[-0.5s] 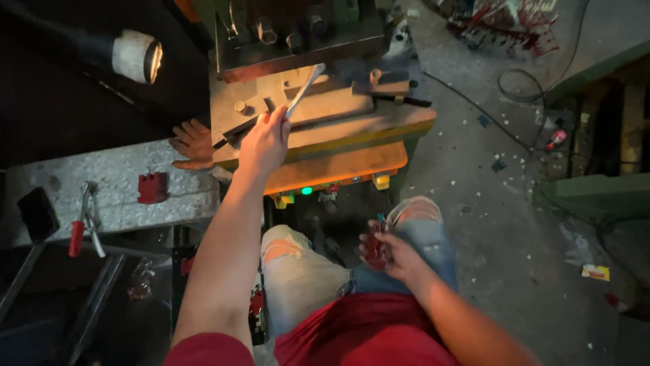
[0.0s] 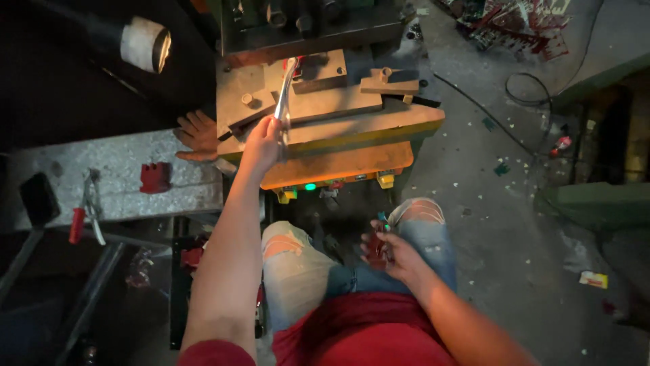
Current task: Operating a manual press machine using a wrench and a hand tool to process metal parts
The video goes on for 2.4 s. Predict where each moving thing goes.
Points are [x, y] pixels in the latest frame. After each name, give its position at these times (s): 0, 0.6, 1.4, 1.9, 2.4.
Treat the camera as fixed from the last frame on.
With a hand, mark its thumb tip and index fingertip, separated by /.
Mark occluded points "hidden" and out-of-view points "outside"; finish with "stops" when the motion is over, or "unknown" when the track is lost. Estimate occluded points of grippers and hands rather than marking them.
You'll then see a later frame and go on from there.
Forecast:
long metal tool with red grip: [282, 102] [309, 259] [251, 262] [328, 216] [309, 94]
stack of red metal plates: [377, 249] [381, 248] [371, 227] [392, 216] [371, 264]
notched red and cream metal plate: [296, 67] [309, 179] hidden hidden hidden
notched red metal plate: hidden hidden [368, 220] [345, 153] [322, 59]
left hand: [279, 122]/[285, 120] [297, 270]/[319, 278] [254, 289]/[257, 280] [317, 251]/[322, 231] [307, 104]/[309, 109]
right hand: [380, 234]/[374, 223] [382, 234]/[377, 224] [382, 216]/[368, 201] [398, 207]/[387, 186] [365, 278]/[356, 252]

